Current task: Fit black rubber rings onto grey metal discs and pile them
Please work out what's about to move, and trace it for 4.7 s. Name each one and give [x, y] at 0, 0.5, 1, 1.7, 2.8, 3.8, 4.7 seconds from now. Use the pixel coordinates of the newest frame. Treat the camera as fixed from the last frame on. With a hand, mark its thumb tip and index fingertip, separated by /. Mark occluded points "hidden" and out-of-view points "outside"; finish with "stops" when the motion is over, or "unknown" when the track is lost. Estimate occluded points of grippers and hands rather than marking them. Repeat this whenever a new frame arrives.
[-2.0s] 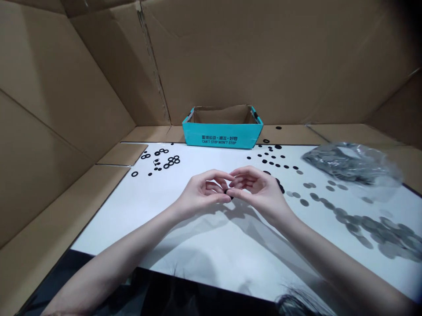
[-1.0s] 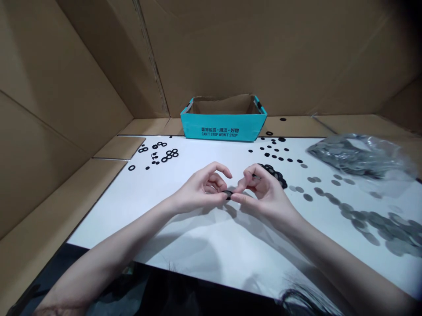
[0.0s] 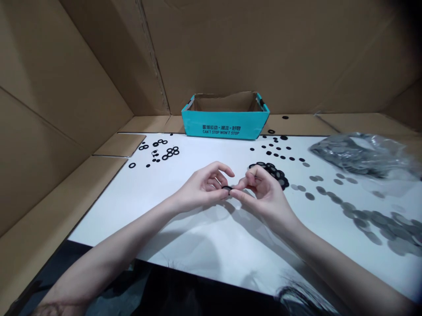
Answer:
left hand: [234, 196]/[230, 179] [236, 195]/[231, 181] [232, 195]/[230, 180] [231, 194]/[230, 179] [234, 191]/[224, 177] [225, 199]/[232, 184] [237, 198]/[239, 174]
right hand: [228, 190]/[252, 187] [233, 188]/[256, 189] [230, 189]/[244, 190] [230, 188]/[245, 188] [233, 188]/[255, 188] [231, 192]/[252, 192] [234, 185]/[249, 186]

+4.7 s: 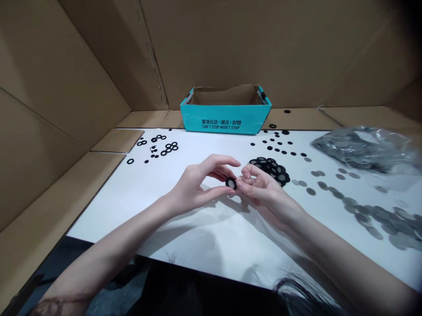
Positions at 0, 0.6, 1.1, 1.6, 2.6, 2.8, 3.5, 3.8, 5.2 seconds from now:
black rubber ring: [231, 183] [233, 184] [232, 180] [253, 170] hidden hidden hidden hidden hidden
grey metal disc: [231, 183] [233, 184] [232, 180] [253, 170] hidden hidden hidden hidden hidden
black rubber ring: hidden hidden hidden hidden hidden hidden hidden [165, 144] [224, 174]
grey metal disc: hidden hidden hidden hidden hidden hidden hidden [350, 181] [244, 173]
left hand: [237, 194]/[239, 169] [240, 198]/[241, 165] [235, 193]/[246, 162] [214, 166]/[218, 150] [169, 149]/[172, 143] [166, 146]/[171, 143] [164, 142]/[169, 134] [168, 146]/[171, 132] [226, 179]/[225, 161]
right hand: [234, 181]/[249, 181] [235, 181]/[248, 181] [236, 180]/[247, 178] [251, 172]/[264, 166] [358, 190]/[335, 175] [352, 199]/[343, 190] [358, 200]/[357, 198] [353, 187]/[349, 180] [239, 171]/[248, 161]

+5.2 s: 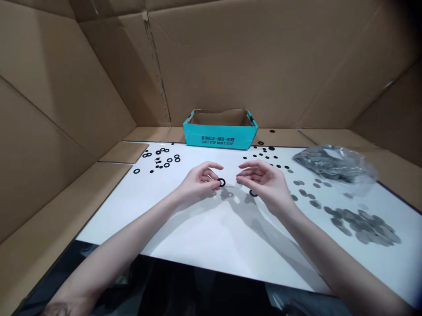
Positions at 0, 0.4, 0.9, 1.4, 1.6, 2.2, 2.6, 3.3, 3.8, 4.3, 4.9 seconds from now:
black rubber ring: [222, 182] [227, 190] [226, 186] [225, 185] [226, 186] [225, 188] [224, 191] [225, 191] [224, 190] [224, 193] [226, 187]
grey metal disc: [238, 180] [233, 182] [226, 184] [224, 183] [226, 184] [225, 188] [224, 191] [225, 192] [224, 191] [225, 193] [226, 188]
left hand: [224, 186]/[222, 171] [230, 191]/[228, 174] [228, 187]/[225, 173] [226, 184]/[226, 181] [227, 181]/[227, 184] [228, 185]/[228, 174] [226, 192]/[226, 180] [225, 193]/[229, 178] [225, 193]/[230, 173] [227, 193]/[232, 176] [231, 187]/[229, 170]
right hand: [234, 178]/[241, 170] [227, 179]/[228, 178] [229, 188]/[229, 183] [227, 187]/[232, 181] [227, 187]/[233, 179] [227, 187]/[234, 183] [226, 190]/[242, 186] [227, 195]/[233, 187] [223, 195]/[237, 186] [225, 194]/[239, 185] [227, 189]/[240, 178]

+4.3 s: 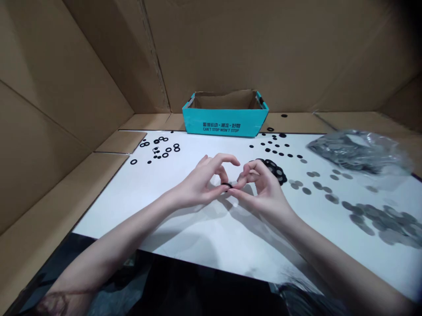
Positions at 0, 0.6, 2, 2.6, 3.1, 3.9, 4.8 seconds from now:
left hand: [230, 187]/[236, 168] [234, 181]/[233, 161] [233, 185]/[237, 172] [232, 185]/[233, 170] [229, 189]/[234, 175] stops

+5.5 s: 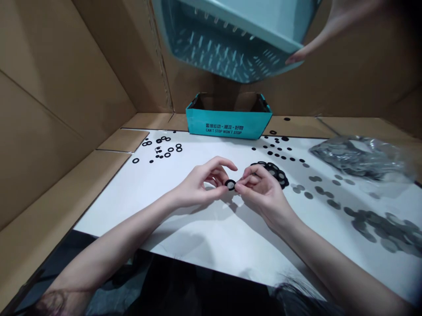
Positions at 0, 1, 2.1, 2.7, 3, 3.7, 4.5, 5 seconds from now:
left hand: [230, 191]/[234, 173] [230, 187]/[235, 177] [238, 198]/[238, 181] [231, 189]/[237, 178] [232, 188]/[231, 174] [239, 199]/[244, 172] [241, 194]/[246, 173] [242, 193]/[249, 181]

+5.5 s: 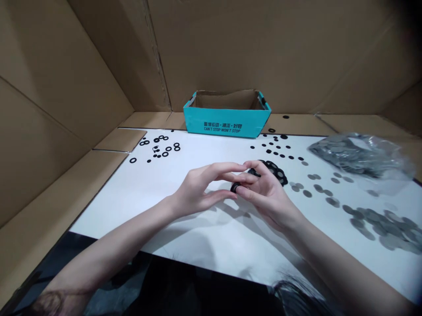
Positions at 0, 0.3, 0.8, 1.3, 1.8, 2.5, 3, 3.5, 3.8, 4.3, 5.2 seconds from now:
black rubber ring: [235, 187] [237, 182] [232, 189] [230, 190] [274, 161] hidden hidden hidden hidden hidden hidden
grey metal disc: [235, 187] [237, 182] [232, 189] [230, 190] [274, 161] hidden hidden hidden hidden hidden hidden
black rubber ring: hidden hidden hidden hidden hidden hidden hidden [164, 147] [164, 144] [164, 146] [183, 140]
left hand: [241, 201]/[246, 172] [236, 189]/[240, 171] [227, 189]/[235, 176] [225, 193]/[235, 179] [204, 160]/[205, 145] [155, 148]/[156, 145] [169, 150]/[174, 148] [168, 150]/[172, 146] [168, 147]/[171, 144] [168, 148]/[172, 146] [186, 144]/[186, 142]
right hand: [237, 186]/[243, 171] [237, 184]/[248, 172] [231, 190]/[241, 177] [231, 192]/[233, 180] [269, 157]/[274, 158] [318, 168]/[319, 170] [322, 186]/[324, 185] [333, 186]/[327, 182] [379, 208]/[400, 204] [335, 199]/[331, 192] [339, 176]/[337, 174]

